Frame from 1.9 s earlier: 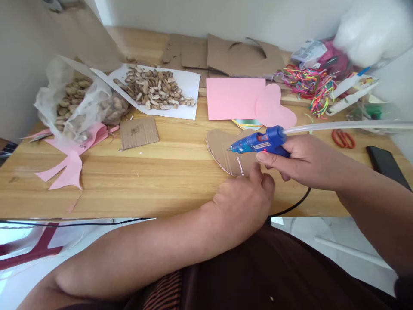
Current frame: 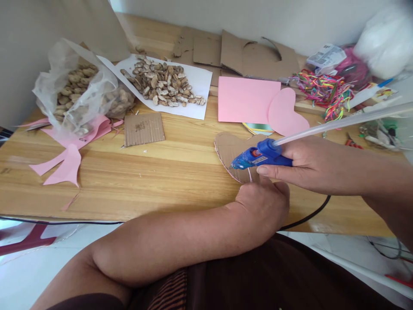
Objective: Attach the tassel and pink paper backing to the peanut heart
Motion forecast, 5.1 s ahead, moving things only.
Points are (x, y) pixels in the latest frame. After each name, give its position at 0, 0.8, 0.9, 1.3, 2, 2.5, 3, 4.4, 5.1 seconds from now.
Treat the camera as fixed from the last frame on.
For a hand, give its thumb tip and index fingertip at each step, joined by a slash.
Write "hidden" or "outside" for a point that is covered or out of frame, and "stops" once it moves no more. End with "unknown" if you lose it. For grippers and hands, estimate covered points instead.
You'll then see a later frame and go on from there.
blue hot glue gun: (261, 156) (253, 142) (251, 140) (258, 149) (257, 148) (248, 132) (249, 134) (247, 127) (247, 118)
right hand: (258, 169)/(269, 176) (247, 155)/(269, 161) (246, 153)/(271, 160) (253, 162)/(272, 169) (253, 160)/(272, 167) (242, 145)/(259, 153) (244, 147)/(264, 155) (239, 140)/(259, 150) (239, 129)/(255, 141)

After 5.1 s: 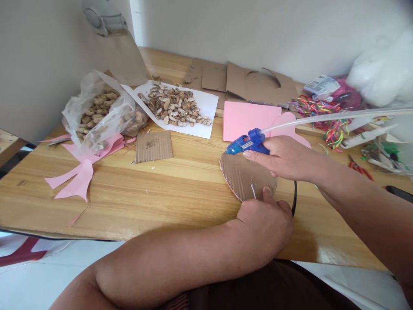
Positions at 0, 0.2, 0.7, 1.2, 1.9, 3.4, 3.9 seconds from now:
blue hot glue gun: (251, 142) (253, 142) (251, 141) (260, 141) (267, 145) (281, 139) (298, 141)
left hand: (278, 218)/(274, 203) (275, 222)/(274, 203) (277, 218)/(272, 203) (275, 225)/(272, 203) (277, 217)/(273, 203) (272, 213)/(272, 201) (300, 298)/(301, 257)
right hand: (244, 152)/(259, 163) (246, 151)/(259, 163) (244, 152)/(258, 163) (254, 151)/(268, 164) (260, 154)/(277, 165) (269, 152)/(274, 166) (273, 155)/(264, 167)

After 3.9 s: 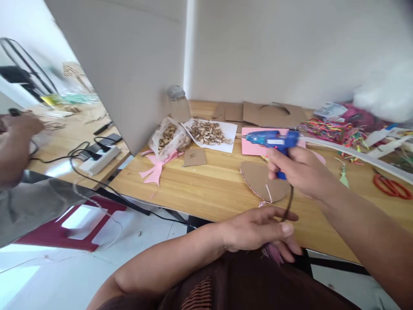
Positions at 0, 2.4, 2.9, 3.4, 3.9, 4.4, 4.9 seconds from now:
blue hot glue gun: (276, 142) (191, 161) stops
pink paper heart: (316, 158) (305, 160) (287, 168) (280, 171) (275, 171) stops
left hand: (292, 232)/(298, 220) (292, 162)/(269, 123) (271, 178)/(270, 161) (256, 188)/(264, 187) (257, 193)/(271, 193) (261, 192)/(268, 196) (260, 194)/(268, 196)
right hand: (264, 149)/(264, 160) (297, 152)/(299, 150) (286, 167)/(284, 165) (281, 169)/(280, 166) (279, 169)/(280, 171) stops

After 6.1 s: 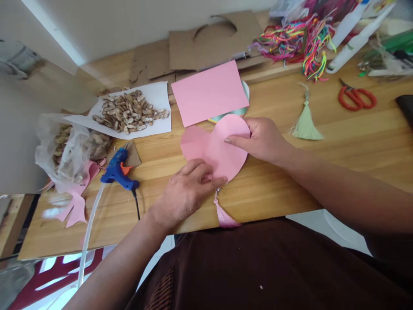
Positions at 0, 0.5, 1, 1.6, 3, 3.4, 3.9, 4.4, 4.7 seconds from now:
pink paper heart: (217, 152) (216, 151) (214, 153) (216, 153) (216, 151) (216, 151) (210, 147) (211, 144) (210, 143)
left hand: (210, 183)/(226, 179) (210, 188)/(226, 180) (214, 190)/(226, 180) (216, 188)/(226, 181) (198, 181)/(227, 183) (203, 182)/(228, 184) (217, 185)/(233, 180) (222, 191)/(236, 176) (219, 189)/(234, 177)
right hand: (226, 139)/(236, 139) (229, 129)/(237, 133) (229, 129)/(235, 132) (229, 126)/(234, 129) (232, 124)/(232, 125) (232, 124)/(232, 125) (223, 167)/(208, 152) (217, 200)/(196, 154) (217, 196)/(195, 154)

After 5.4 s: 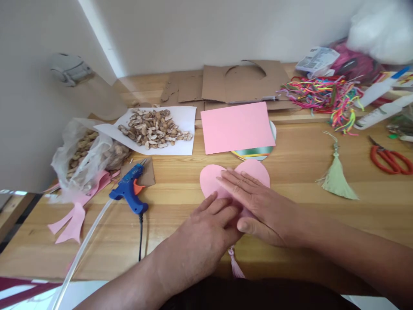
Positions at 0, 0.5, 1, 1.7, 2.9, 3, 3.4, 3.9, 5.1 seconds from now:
left hand: (234, 239)/(246, 231) (233, 210)/(235, 191) (230, 209)/(227, 180) (229, 212)/(221, 173) (228, 201)/(235, 178) (229, 201)/(231, 174) (238, 200)/(219, 163) (219, 181)/(218, 160) (239, 204)/(227, 172)
right hand: (234, 232)/(219, 181) (235, 216)/(224, 180) (232, 212)/(222, 178) (234, 225)/(237, 170) (223, 215)/(227, 172) (224, 214)/(230, 168) (231, 209)/(245, 161) (252, 184)/(251, 159) (234, 191)/(230, 167)

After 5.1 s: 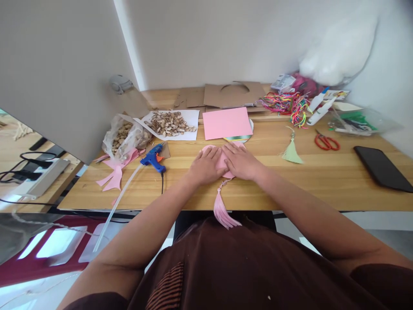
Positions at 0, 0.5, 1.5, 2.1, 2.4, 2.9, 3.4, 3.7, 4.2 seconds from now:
left hand: (227, 168)/(220, 151) (224, 169)/(213, 147) (214, 161)/(210, 145) (215, 162)/(219, 154) (212, 163)/(211, 154) (213, 165)/(209, 153) (211, 165)/(212, 157) (212, 165)/(213, 159) (214, 164)/(208, 153)
right hand: (224, 160)/(222, 148) (228, 157)/(224, 146) (229, 160)/(221, 153) (227, 161)/(218, 156) (228, 158)/(216, 152) (226, 159)/(213, 153) (222, 158)/(208, 148) (221, 158)/(209, 149) (224, 154)/(210, 146)

